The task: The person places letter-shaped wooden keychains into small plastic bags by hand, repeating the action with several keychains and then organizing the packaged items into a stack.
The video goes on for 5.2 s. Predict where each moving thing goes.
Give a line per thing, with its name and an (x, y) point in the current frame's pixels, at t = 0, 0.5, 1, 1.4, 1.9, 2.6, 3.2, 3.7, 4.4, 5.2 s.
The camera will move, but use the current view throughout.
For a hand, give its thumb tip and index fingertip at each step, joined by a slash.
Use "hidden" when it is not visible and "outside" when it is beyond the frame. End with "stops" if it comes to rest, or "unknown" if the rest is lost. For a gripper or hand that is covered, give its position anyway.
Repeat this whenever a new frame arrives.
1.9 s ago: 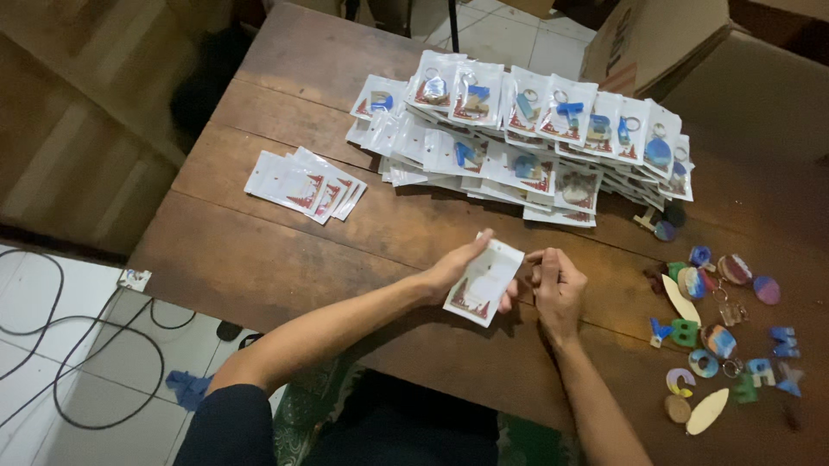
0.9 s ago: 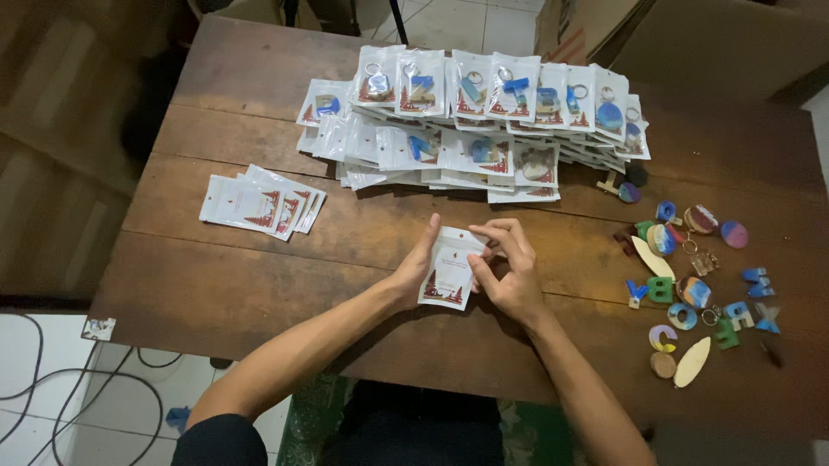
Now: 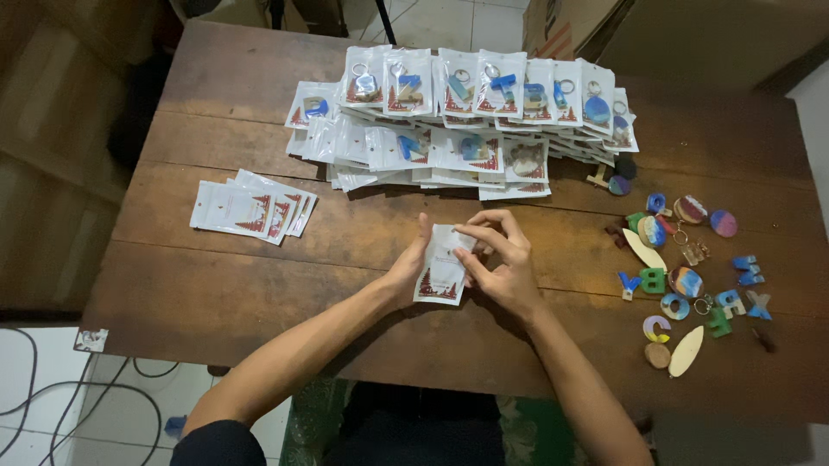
blue letter Y keychain: (630, 285) (630, 285) (630, 285) (631, 283) (632, 282) (564, 231) (460, 208) (449, 239) (447, 256) (446, 276)
right hand: (455, 250)/(457, 230) (453, 244)/(465, 263) (465, 242)/(465, 243) (620, 276)/(623, 257) (620, 286)/(623, 276) (543, 236)/(560, 216) (461, 216)/(468, 195) (451, 237)/(446, 228) (451, 238)/(455, 235) (462, 219)/(436, 229)

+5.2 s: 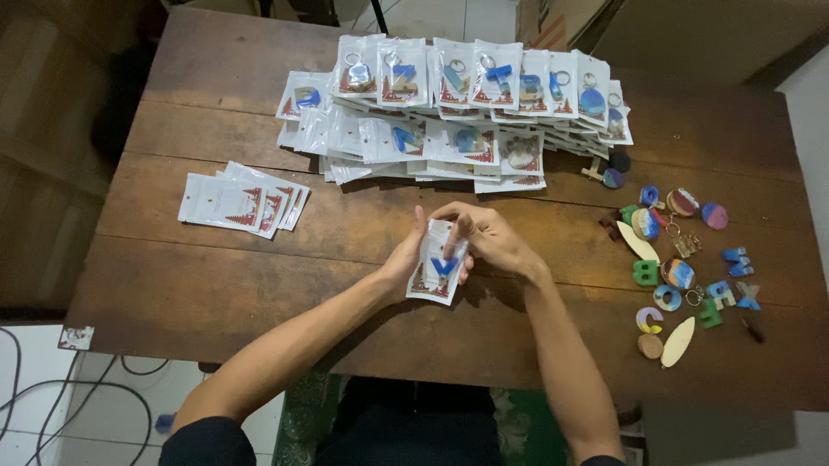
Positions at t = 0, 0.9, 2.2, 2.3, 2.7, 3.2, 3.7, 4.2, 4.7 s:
white plastic bag with red print: (437, 261) (446, 254) (444, 255) (444, 256) (448, 256) (428, 190) (409, 138) stops
blue letter Y keychain: (443, 269) (450, 258) (449, 262) (449, 262) (453, 262) (435, 189) (414, 135) stops
white plastic bag with red print: (222, 202) (222, 202) (222, 202) (222, 202) (222, 202) (222, 202) (222, 202) (222, 202) (242, 204)
left hand: (413, 202)/(469, 248) (433, 217)/(449, 252) (432, 219)/(445, 235) (430, 218)/(443, 236) (442, 216)/(443, 245) (399, 185)/(400, 187) (394, 145)/(387, 151) (351, 152)/(331, 170) (232, 215)/(181, 195)
right hand: (459, 211)/(432, 222) (444, 228)/(449, 221) (469, 222)/(448, 236) (473, 220)/(450, 238) (472, 218)/(451, 238) (520, 214)/(486, 218) (508, 212)/(479, 224) (503, 211)/(474, 225) (492, 213)/(465, 228)

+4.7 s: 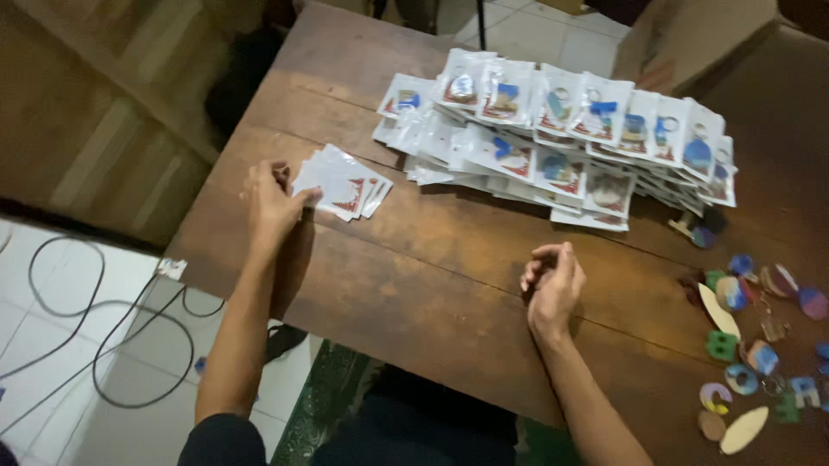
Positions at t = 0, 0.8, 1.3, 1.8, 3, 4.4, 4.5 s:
white plastic bag with red print: (330, 185) (312, 195) (483, 263) (502, 254) (504, 265) (515, 274) (515, 273)
left hand: (321, 192)/(283, 166) (291, 185)/(285, 175) (479, 236)/(479, 224) (481, 214)/(540, 239) (497, 232)/(533, 254) (507, 226)/(543, 278) (506, 224)/(543, 276)
right hand: (567, 244)/(535, 254) (563, 244)/(532, 254) (487, 262)/(484, 263) (506, 252)/(501, 273) (534, 250)/(539, 233) (695, 262)/(716, 243) (690, 249)/(715, 228)

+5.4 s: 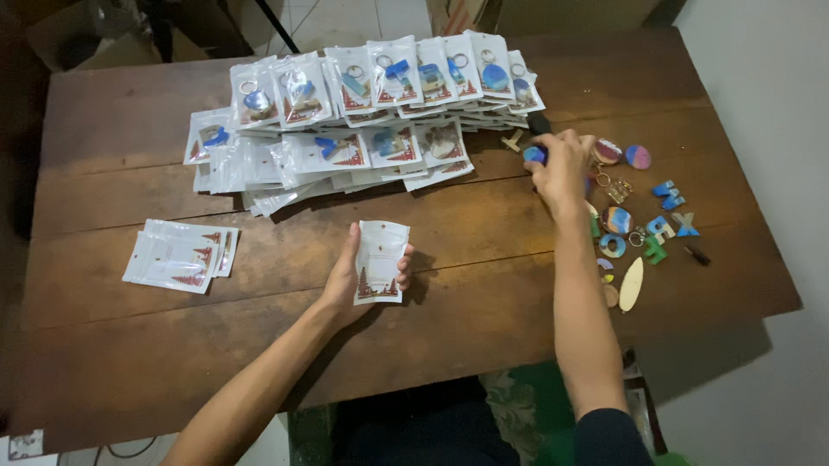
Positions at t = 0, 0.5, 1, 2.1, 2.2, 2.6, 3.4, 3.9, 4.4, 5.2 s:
white plastic bag with red print: (381, 261) (379, 263) (379, 264) (370, 264) (370, 264) (372, 266) (375, 260) (372, 263) (358, 221) (340, 148)
round purple and green keychain: (534, 155) (483, 159) (380, 222) (374, 255) (374, 256) (377, 272) (375, 271) (372, 272) (366, 222) (347, 144)
left hand: (349, 223)/(412, 249) (348, 223)/(413, 251) (349, 226)/(408, 253) (339, 222)/(400, 244) (344, 226)/(404, 238) (351, 236)/(399, 232) (369, 240)/(378, 245) (362, 234)/(364, 241) (326, 209)/(327, 210) (352, 161)/(320, 155)
right hand: (527, 164)/(535, 146) (490, 164)/(492, 150) (387, 219)/(386, 202) (373, 232)/(372, 227) (370, 243)/(374, 235) (362, 259)/(377, 265) (365, 239)/(371, 200) (376, 235)/(369, 211) (395, 197)/(395, 214) (380, 231)/(386, 241)

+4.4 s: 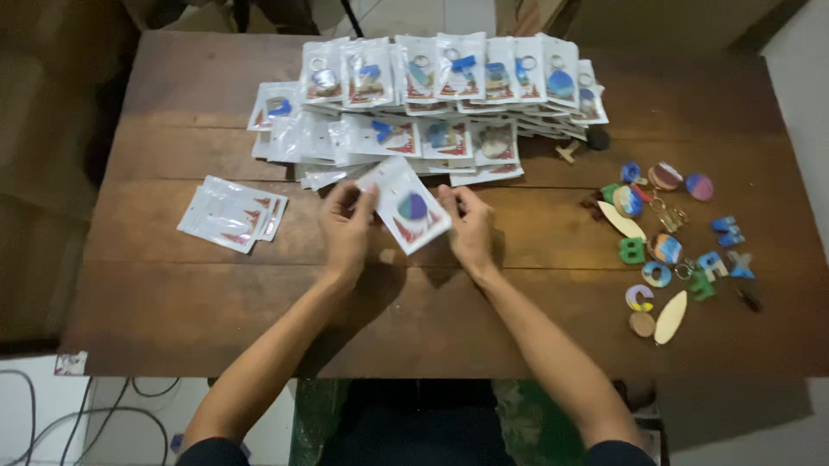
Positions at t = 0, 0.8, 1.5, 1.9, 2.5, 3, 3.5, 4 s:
white plastic bag with red print: (404, 205) (392, 131) stops
round purple and green keychain: (412, 207) (401, 128) stops
left hand: (378, 186)/(378, 188) (409, 145)/(381, 134) (399, 149)/(390, 141) (410, 157)/(390, 139) (400, 157)/(395, 177) (386, 154)/(395, 184) (362, 158)/(372, 198) (351, 153)/(364, 187)
right hand: (444, 187)/(440, 204) (424, 218)/(427, 229) (420, 222)/(429, 226) (418, 227)/(422, 222) (417, 227)/(421, 221) (416, 229)/(419, 219) (420, 224)/(424, 225) (420, 221)/(423, 230)

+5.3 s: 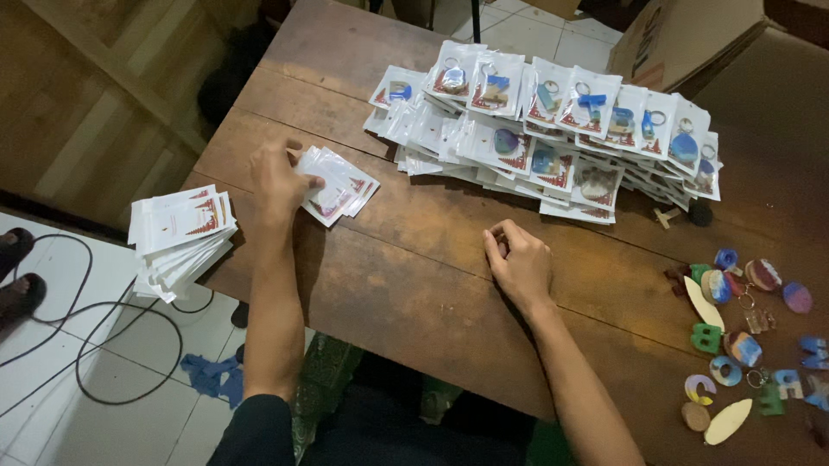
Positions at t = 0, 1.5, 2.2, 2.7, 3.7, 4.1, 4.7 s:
white plastic bag with red print: (324, 188) (496, 232) (493, 237) (496, 246) (503, 244) stops
round blue and white keychain: (715, 286) (715, 286) (715, 286) (715, 286) (715, 286) (722, 282) (740, 281)
left hand: (320, 180)/(298, 145) (477, 184)/(528, 209) (482, 190)/(526, 228) (497, 201)/(526, 248) (498, 195)/(529, 243) stops
right hand: (486, 234)/(491, 239) (495, 232)/(496, 240) (560, 222)/(553, 254) (519, 232)/(521, 226) (719, 287)/(743, 281) (710, 286)/(736, 277) (723, 285)/(767, 276)

